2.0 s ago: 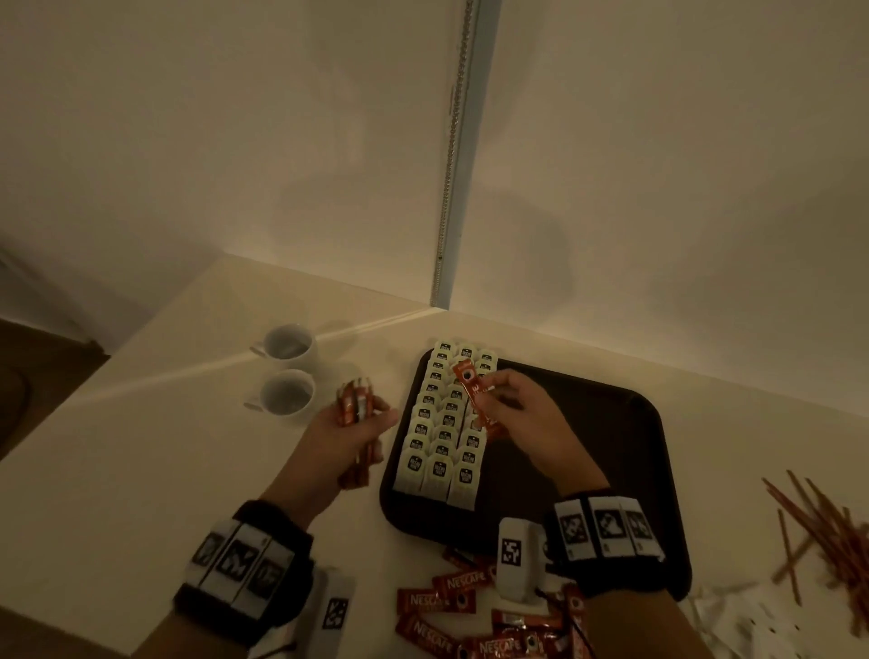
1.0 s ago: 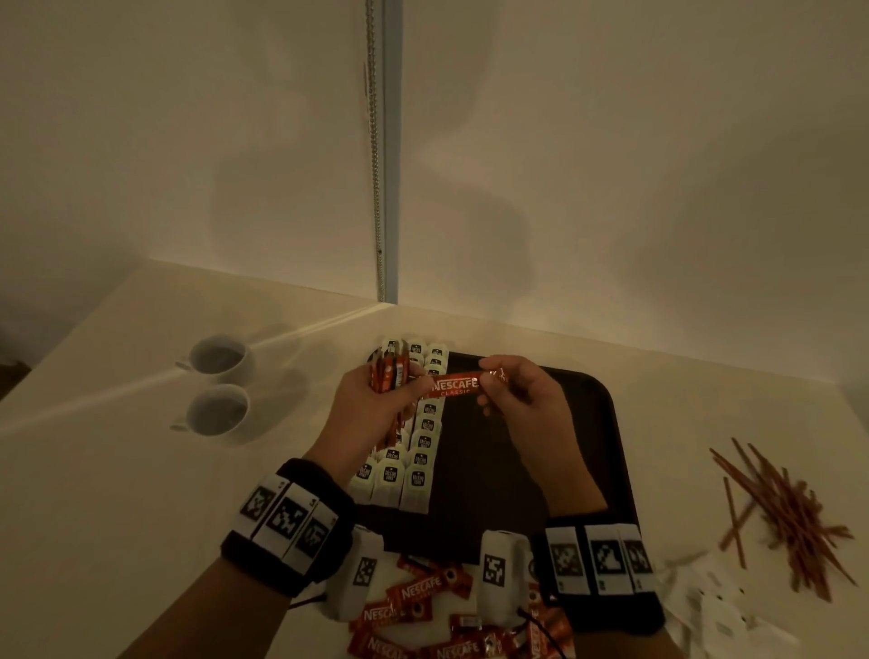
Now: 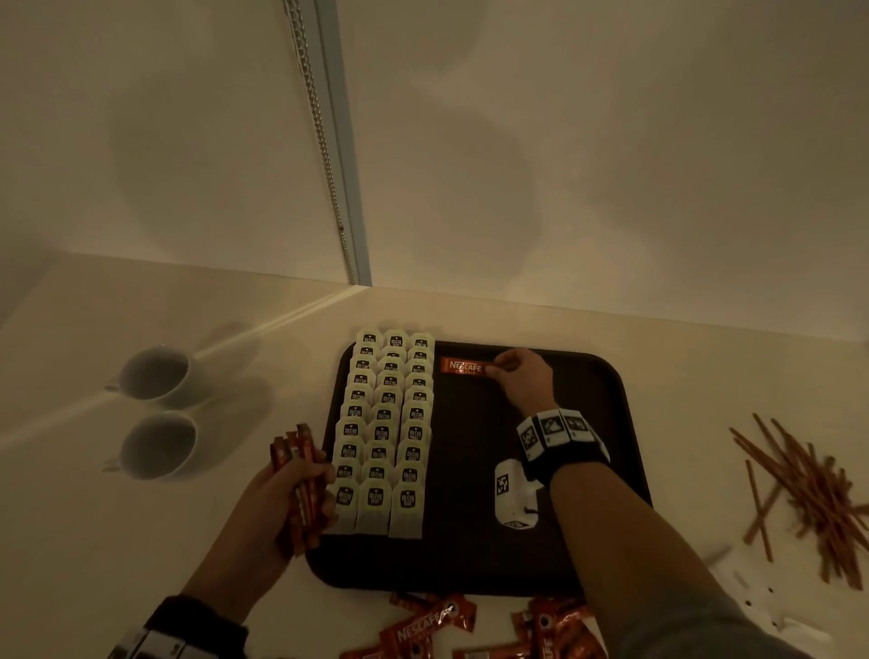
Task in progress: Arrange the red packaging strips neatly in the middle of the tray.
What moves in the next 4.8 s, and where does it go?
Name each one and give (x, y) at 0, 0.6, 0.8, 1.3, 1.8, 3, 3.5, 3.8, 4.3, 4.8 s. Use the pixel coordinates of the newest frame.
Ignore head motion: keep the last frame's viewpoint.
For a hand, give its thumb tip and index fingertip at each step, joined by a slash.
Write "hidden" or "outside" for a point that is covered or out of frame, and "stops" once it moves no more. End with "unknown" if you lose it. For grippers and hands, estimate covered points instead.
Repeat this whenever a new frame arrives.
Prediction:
bunch of red Nescafe sachets: (300, 486) (318, 474) (335, 446) (362, 417) (350, 432) (320, 465) (328, 458) (336, 453) (361, 425) (347, 445)
red Nescafe sachet: hidden hidden hidden (398, 385) (405, 395) (467, 374) stops
red Nescafe sachet: hidden hidden hidden hidden hidden hidden hidden hidden (384, 379) (387, 401)
left hand: (323, 467)/(329, 457) (344, 451)/(352, 443) (357, 427)/(363, 417) (395, 388)/(394, 377) (375, 393)/(382, 381) (336, 442)/(344, 438) (343, 445)/(359, 440) (354, 436)/(367, 433) (387, 398)/(390, 387) (366, 400)/(374, 391)
right hand: (488, 366)/(497, 360) (486, 362)/(502, 356) (471, 342)/(482, 343) (418, 415)/(420, 404) (435, 403)/(438, 387) (492, 377)/(495, 370) (489, 368)/(495, 362) (489, 367)/(499, 359) (389, 425)/(396, 405) (407, 424)/(421, 381)

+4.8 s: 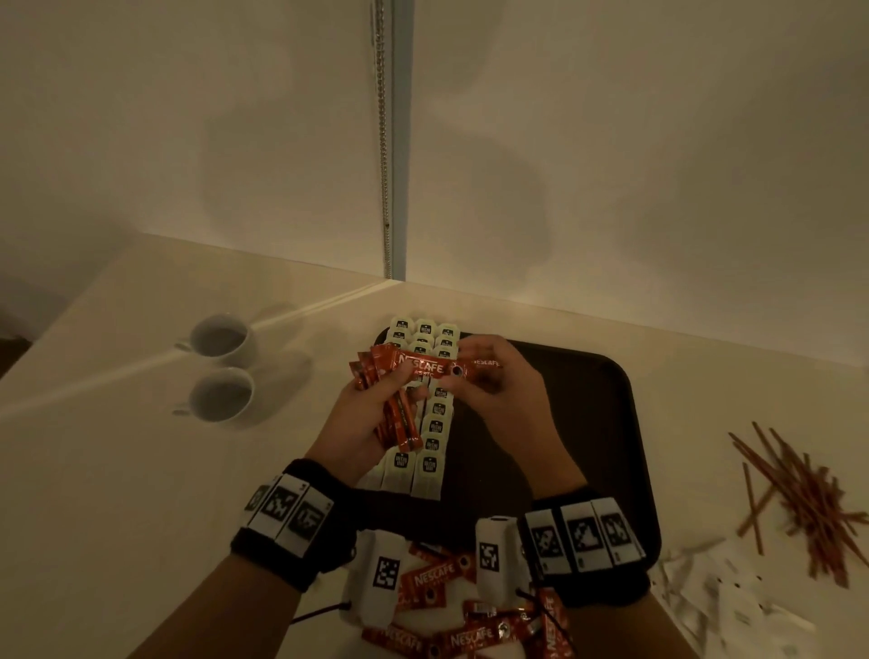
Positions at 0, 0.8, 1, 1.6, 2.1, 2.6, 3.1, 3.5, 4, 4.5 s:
bunch of red Nescafe sachets: (388, 401) (393, 399) (374, 409) (361, 415) (363, 414) (382, 400) (389, 384) (391, 403) (391, 388) (352, 404)
red Nescafe sachet: (426, 364) (440, 369) (480, 372) (486, 368) stops
red Nescafe sachet: hidden hidden hidden hidden hidden hidden (433, 371) (445, 374) (440, 375) (493, 382)
left hand: (408, 364)/(413, 359) (411, 367)/(414, 361) (394, 370)/(398, 382) (377, 401)/(381, 395) (377, 401)/(386, 393) (396, 387)/(398, 376) (409, 347)/(415, 358) (420, 381)/(421, 374) (423, 374)/(420, 369) (374, 379)/(371, 393)
right hand: (444, 380)/(458, 347) (476, 379)/(473, 369) (510, 380)/(513, 371) (508, 372)/(513, 366) (508, 370)/(517, 363) (500, 346)/(507, 345) (444, 379)/(443, 374) (450, 382)/(453, 364) (470, 374)/(466, 365) (518, 389)/(515, 379)

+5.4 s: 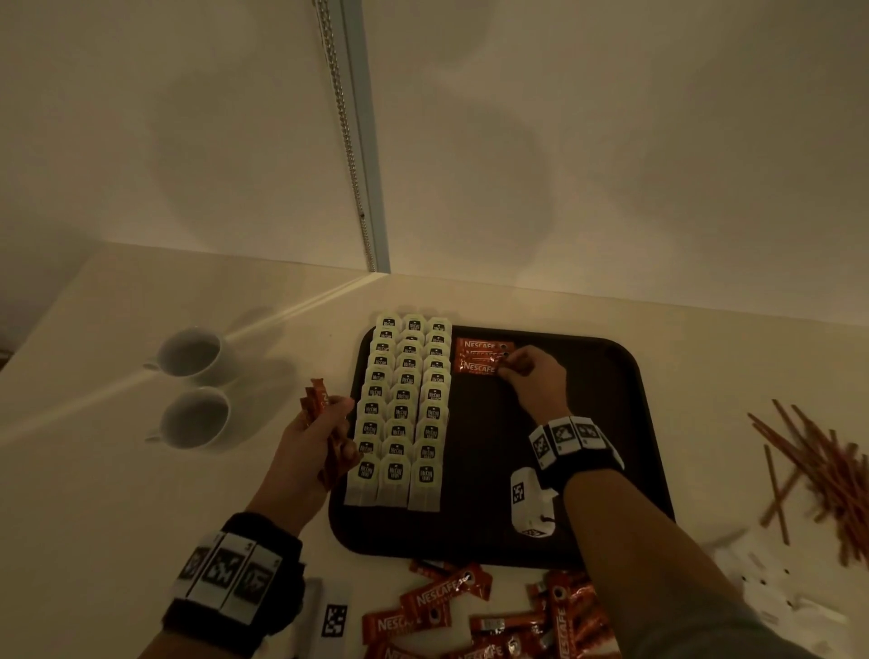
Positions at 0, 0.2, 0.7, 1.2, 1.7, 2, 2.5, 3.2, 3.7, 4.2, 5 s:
bunch of red Nescafe sachets: (326, 432) (335, 431) (368, 407) (352, 429) (340, 403) (344, 400) (332, 432) (335, 431) (349, 427) (372, 413) (350, 440)
red Nescafe sachet: hidden hidden (380, 393) (408, 385) (409, 389) (407, 394) (494, 391) (482, 374) stops
red Nescafe sachet: hidden hidden hidden hidden hidden hidden hidden hidden hidden (388, 384) (398, 405)
left hand: (348, 402)/(347, 406) (346, 409)/(352, 407) (383, 390)/(387, 385) (377, 393)/(384, 386) (377, 378)/(375, 375) (380, 381)/(377, 380) (346, 407)/(341, 408) (349, 418)/(341, 413) (359, 407)/(368, 399) (391, 380)/(401, 375) (378, 392)/(384, 395)
right hand: (502, 370)/(508, 362) (500, 370)/(511, 361) (446, 371)/(449, 369) (441, 363)/(441, 341) (450, 389)/(449, 374) (447, 399)/(445, 387) (521, 395)/(524, 385) (507, 376)/(513, 367) (506, 374)/(516, 364) (403, 418)/(413, 400) (442, 388)/(437, 378)

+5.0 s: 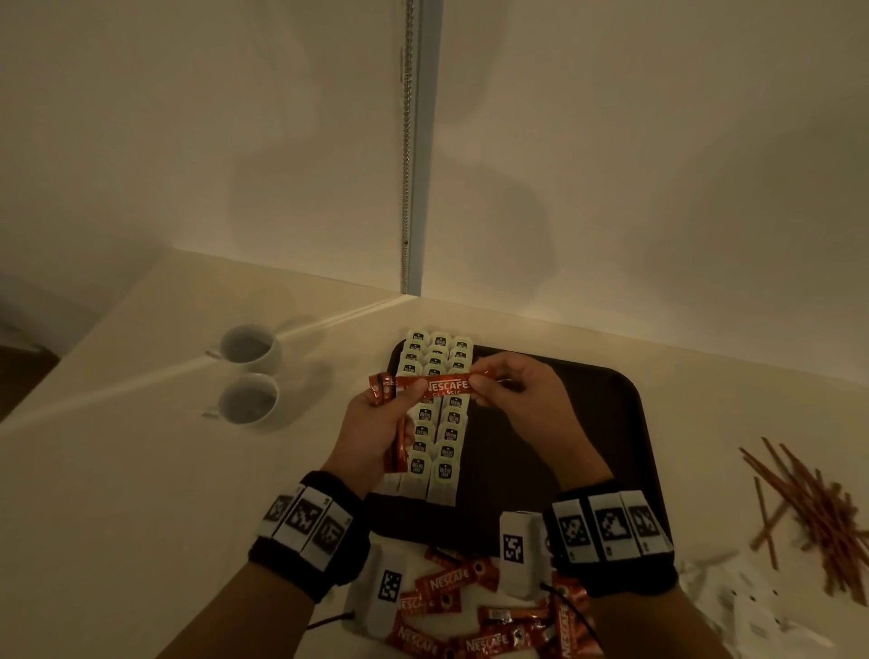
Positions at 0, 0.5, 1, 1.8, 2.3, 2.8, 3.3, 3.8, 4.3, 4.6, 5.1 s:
bunch of red Nescafe sachets: (391, 421) (387, 424) (375, 427) (380, 413) (383, 413) (382, 415) (381, 416) (400, 385) (387, 411) (396, 411) (407, 406)
red Nescafe sachet: (441, 386) (491, 364) (499, 405) (497, 402) (496, 401) (499, 396) stops
red Nescafe sachet: hidden hidden hidden hidden hidden hidden hidden (425, 367) (438, 379) (439, 386) (450, 388)
left hand: (419, 382)/(421, 387) (395, 372)/(414, 391) (387, 397)/(385, 406) (385, 398)/(395, 397) (385, 396)/(399, 394) (386, 399)/(400, 397) (385, 399)/(399, 398) (420, 363)/(432, 366) (415, 378)/(422, 379) (425, 380)/(432, 380) (440, 384)/(440, 380)
right hand: (475, 381)/(472, 371) (521, 378)/(516, 368) (520, 412)/(517, 402) (518, 398)/(525, 390) (509, 403)/(516, 395) (510, 407)/(512, 392) (508, 400)/(512, 386) (429, 403)/(435, 385) (459, 386)/(457, 367) (464, 379)/(461, 361) (485, 383)/(482, 373)

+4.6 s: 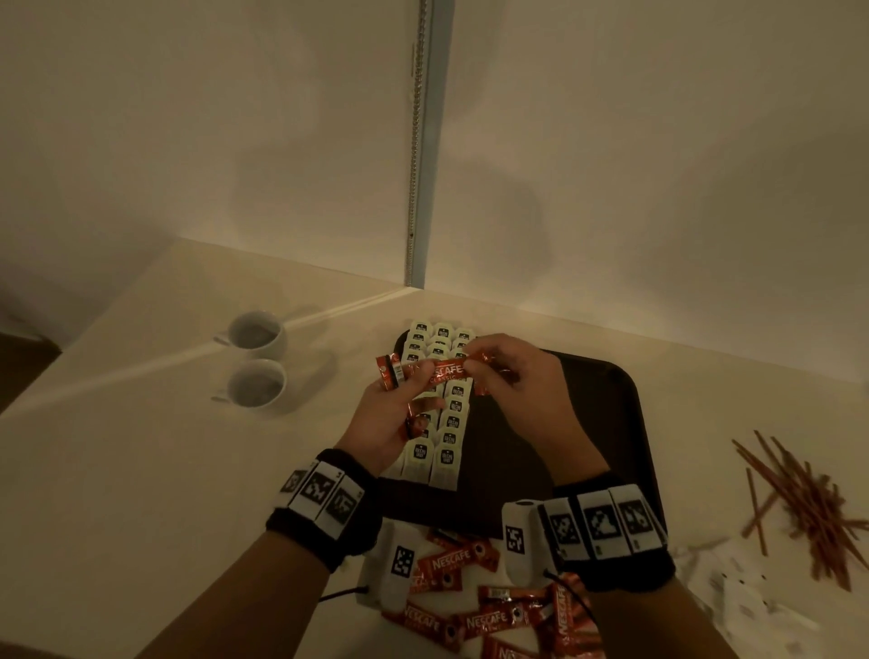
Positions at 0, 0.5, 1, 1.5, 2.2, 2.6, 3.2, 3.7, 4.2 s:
red Nescafe sachet: (445, 370) (455, 373) (505, 383) (500, 393) (498, 393) (498, 394) hidden hidden hidden
red Nescafe sachet: hidden hidden (402, 406) (389, 404) (388, 401) (401, 389) (455, 368) (452, 370) (455, 376)
left hand: (431, 364)/(438, 365) (446, 368)/(446, 366) (420, 359)/(431, 373) (409, 371)/(421, 379) (398, 387)/(413, 388) (403, 361)/(428, 366) (419, 337)/(444, 342) (444, 374)/(451, 357) (451, 376)/(452, 361)
right hand: (470, 363)/(467, 345) (490, 368)/(487, 358) (532, 389)/(532, 382) (522, 399)/(521, 390) (520, 396)/(524, 387) (519, 387)/(527, 379) (461, 373)/(462, 364) (477, 366)/(474, 344) (484, 369)/(482, 357)

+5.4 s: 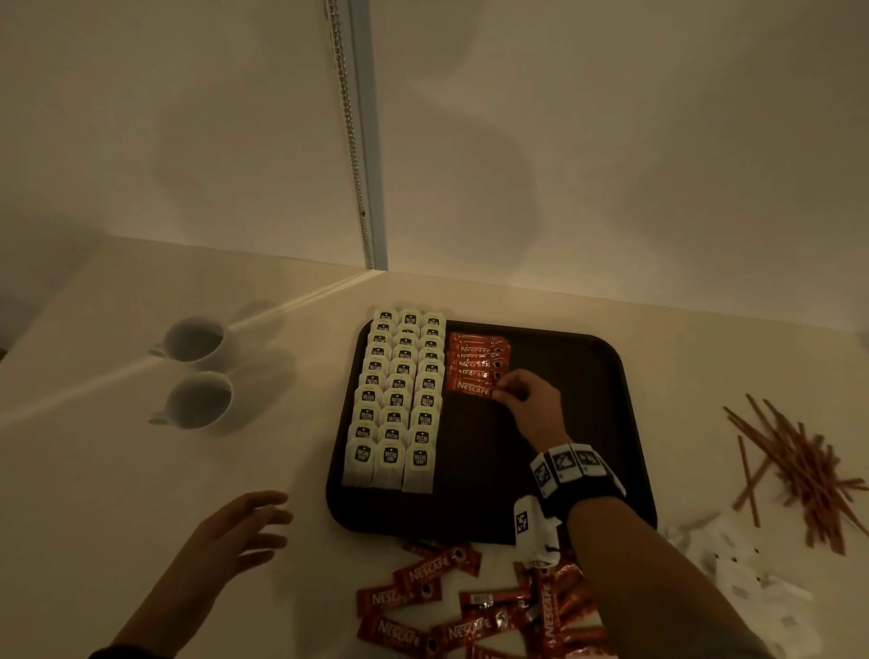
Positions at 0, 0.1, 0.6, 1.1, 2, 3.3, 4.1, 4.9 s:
handful of red Nescafe sachets: (561, 597) (561, 597) (561, 597) (561, 597) (551, 573) (435, 372) (443, 383) (450, 419)
left hand: (268, 512)/(288, 506) (263, 519)/(282, 515) (245, 533)/(264, 526) (238, 570)/(258, 564) (208, 624)/(233, 612) (407, 353)/(462, 354) (433, 372)/(457, 362) (462, 406)/(485, 407)
right hand: (495, 393)/(497, 384) (494, 391)/(496, 381) (495, 386)/(501, 375) (508, 520)/(504, 499) (550, 608)/(538, 565) (412, 395)/(396, 373) (450, 363)/(440, 334) (456, 378)/(427, 366)

